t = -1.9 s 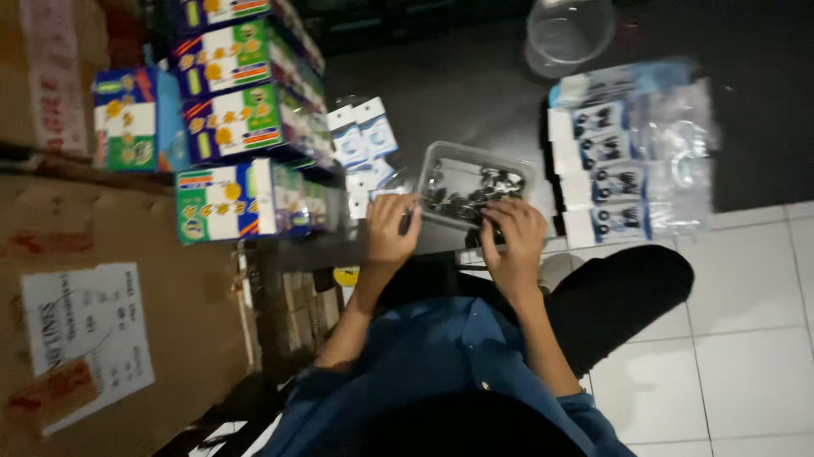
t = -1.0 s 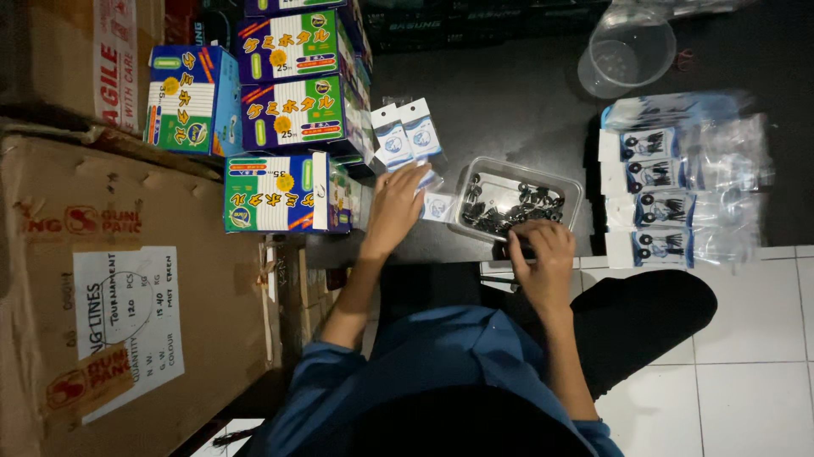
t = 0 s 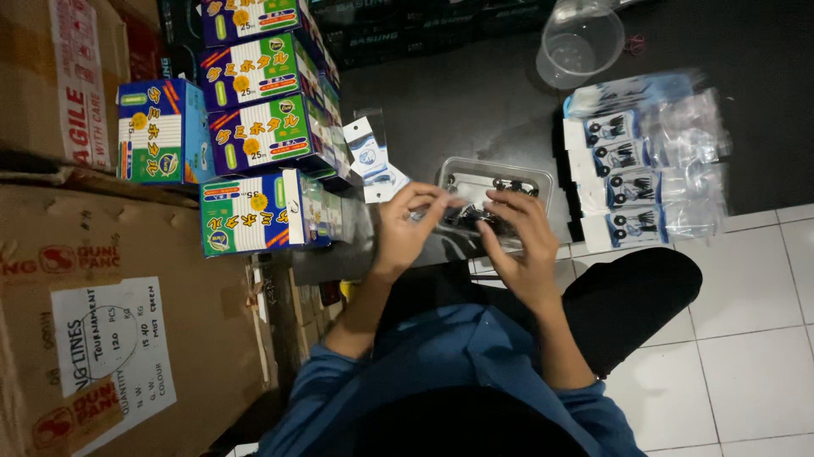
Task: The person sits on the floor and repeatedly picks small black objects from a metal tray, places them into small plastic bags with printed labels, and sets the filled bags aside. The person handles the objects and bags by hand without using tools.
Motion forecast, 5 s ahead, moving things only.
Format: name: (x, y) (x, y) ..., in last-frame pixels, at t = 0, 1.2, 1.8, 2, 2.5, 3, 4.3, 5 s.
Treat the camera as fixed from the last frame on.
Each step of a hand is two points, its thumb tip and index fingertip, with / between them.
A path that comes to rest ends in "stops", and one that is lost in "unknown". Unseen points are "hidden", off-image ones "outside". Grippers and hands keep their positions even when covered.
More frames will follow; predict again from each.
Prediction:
small plastic bag with blue-white label: (443, 203) (479, 233) (478, 222) (483, 218) (483, 222) (489, 230) (445, 201) (407, 196)
left hand: (454, 199)/(451, 194) (475, 234)/(477, 231) (467, 216)/(473, 215) (468, 212)/(473, 213) (470, 218)/(474, 217) (480, 226)/(484, 225) (450, 229)/(451, 183) (414, 208)/(405, 178)
right hand: (478, 221)/(485, 206) (533, 207)/(548, 208) (499, 221)/(501, 217) (501, 224)/(503, 223) (495, 224)/(510, 215) (499, 233)/(521, 218) (470, 267)/(497, 250) (506, 224)/(499, 205)

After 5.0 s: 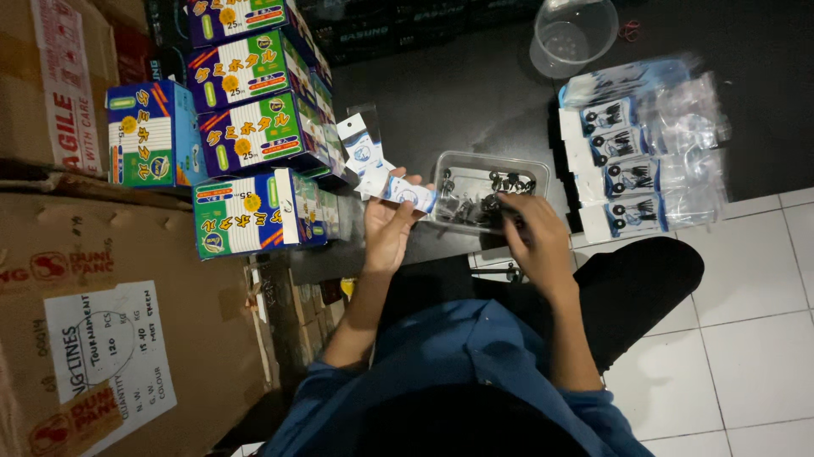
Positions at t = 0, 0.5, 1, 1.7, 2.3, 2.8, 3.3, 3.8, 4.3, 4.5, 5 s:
small plastic bag with blue-white label: (404, 192) (404, 195) (408, 198) (420, 209) (424, 213) (431, 211) (436, 210) (450, 213) (456, 215) stops
small black ring-tipped part: hidden hidden (497, 210) (494, 215) (483, 220) (481, 220) (485, 216) (486, 218) (468, 219) (470, 225) (461, 222)
left hand: (411, 203)/(401, 173) (412, 209)/(403, 177) (419, 214)/(406, 177) (436, 230)/(416, 185) (441, 237)/(419, 191) (448, 236)/(425, 192) (454, 234)/(431, 191) (465, 237)/(447, 192) (478, 235)/(462, 195) (481, 241)/(468, 201) (478, 238)/(471, 197)
right hand: (505, 217)/(497, 198) (485, 231)/(483, 225) (488, 215)/(485, 199) (517, 208)/(528, 199) (511, 214)/(515, 208) (513, 213)/(515, 209) (517, 216)/(518, 212) (494, 225)/(499, 219) (486, 232)/(503, 228) (492, 229)/(517, 202) (479, 236)/(493, 199)

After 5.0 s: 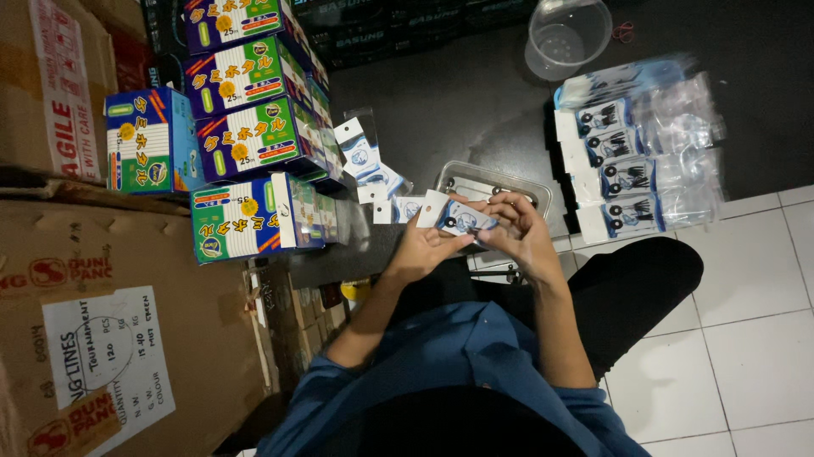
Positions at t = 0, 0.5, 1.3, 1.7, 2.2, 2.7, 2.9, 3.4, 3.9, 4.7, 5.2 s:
small plastic bag with blue-white label: (460, 218) (419, 200) (408, 197) (408, 197) (411, 196) (415, 198) (425, 201) (435, 202) (444, 203) (444, 204) (455, 208)
small black ring-tipped part: (460, 225) (420, 206) (411, 203) (411, 203) (413, 201) (417, 203) (425, 208) (435, 207) (442, 210) (443, 210) (453, 213)
left hand: (478, 241)/(470, 199) (434, 218)/(418, 186) (426, 196)/(416, 190) (429, 195)/(417, 191) (426, 201)/(413, 187) (431, 205)/(417, 187) (443, 201)/(436, 196) (453, 212)/(443, 194) (460, 209)/(453, 196) (462, 214)/(454, 205) (470, 225)/(460, 209)
right hand: (479, 239)/(493, 201) (498, 212)/(505, 197) (485, 217)/(480, 197) (499, 216)/(503, 212) (506, 210)/(503, 197) (500, 210)/(518, 205) (489, 209)/(504, 201) (496, 219)/(496, 210) (499, 212)/(506, 202) (513, 211)/(525, 202) (508, 218)/(517, 211)

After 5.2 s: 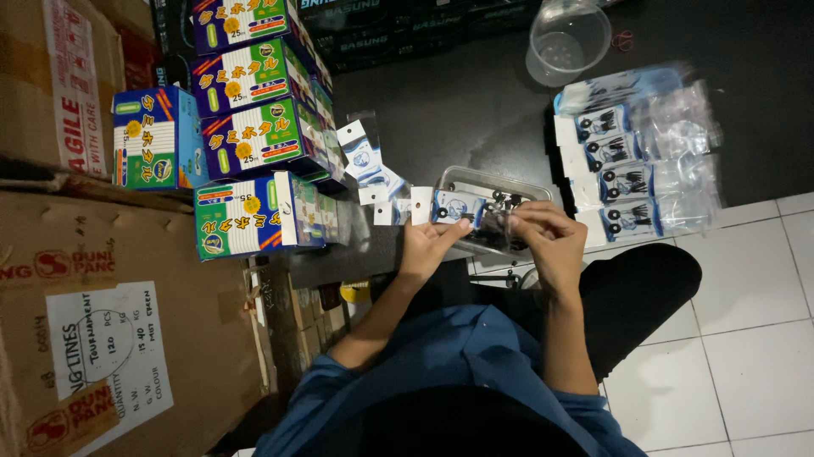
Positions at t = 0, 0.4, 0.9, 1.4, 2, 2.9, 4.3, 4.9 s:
small plastic bag with blue-white label: (454, 209) (459, 211) (456, 214) (456, 216) (460, 217) (466, 223) (601, 121) (594, 127)
small black ring-tipped part: (452, 215) (456, 217) (451, 221) (453, 223) (457, 225) (469, 231) (629, 108) (631, 101)
small black ring-tipped part: (493, 220) (490, 222) (487, 224) (480, 221) (475, 221) (475, 217) (631, 93) (628, 89)
left hand: (469, 226)/(459, 210) (471, 229)/(465, 217) (466, 229)/(444, 215) (477, 228)/(463, 221) (482, 230)/(470, 225) (479, 222)/(474, 226) (606, 135)/(595, 94) (609, 149)/(586, 118)
right hand: (506, 220)/(514, 213) (507, 224)/(529, 208) (500, 236)/(516, 219) (499, 227)/(523, 215) (493, 226)/(520, 215) (486, 229)/(493, 218) (663, 110)/(694, 67) (660, 114)/(690, 89)

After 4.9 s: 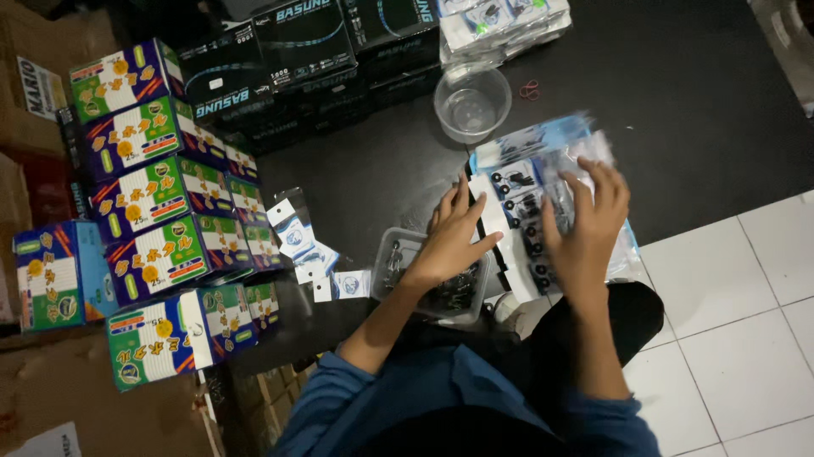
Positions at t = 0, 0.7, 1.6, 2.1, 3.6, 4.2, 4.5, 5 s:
small plastic bag with blue-white label: (346, 286) (346, 286) (352, 281) (343, 282) (404, 263) (446, 272) stops
clear rectangular tray of black parts: (432, 275) (428, 274) (414, 287) stops
left hand: (502, 234)/(483, 197) (391, 284)/(381, 253) (350, 309)/(346, 292) (360, 312)/(362, 295) (351, 314)/(357, 309) (383, 333)/(384, 325) (379, 334)/(382, 321) (380, 336)/(390, 314)
right hand: (544, 196)/(561, 177) (424, 324)/(424, 308) (444, 312)/(421, 297) (442, 313)/(427, 304) (389, 323)/(403, 287) (432, 295)/(465, 273) (428, 295)/(468, 272) (420, 300)/(459, 276)

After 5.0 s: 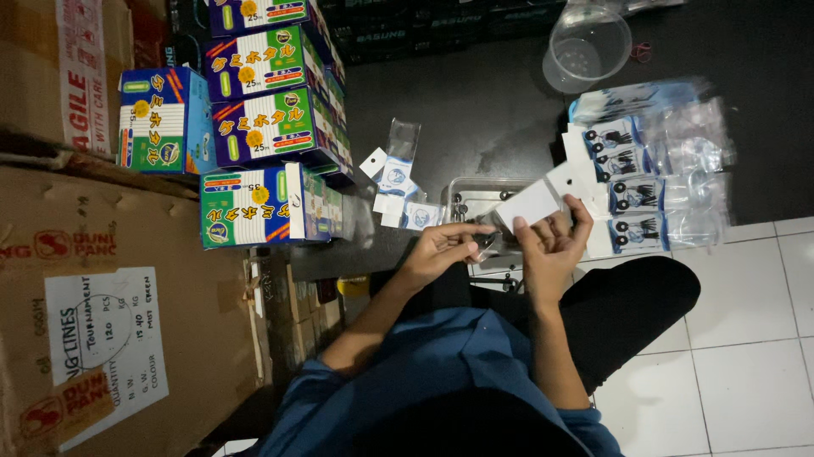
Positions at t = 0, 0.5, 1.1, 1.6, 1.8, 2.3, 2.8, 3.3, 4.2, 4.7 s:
small plastic bag with blue-white label: (530, 207) (495, 234) (473, 217) (483, 203) (492, 202) (464, 220) (466, 231) (420, 200) stops
left hand: (478, 246)/(489, 229) (476, 238)/(489, 227) (485, 246)/(499, 233) (509, 260)/(515, 239) (473, 225)/(468, 199) (475, 254)/(493, 207) (496, 272)/(492, 229) (433, 208)/(438, 189) stops
right hand: (520, 222)/(568, 204) (480, 242)/(498, 223) (500, 232)/(499, 227) (505, 241)/(497, 232) (504, 240)/(503, 236) (488, 255)/(485, 253) (481, 243)/(493, 244) (509, 223)/(515, 217) (492, 226)/(486, 210) (509, 213)/(517, 201)

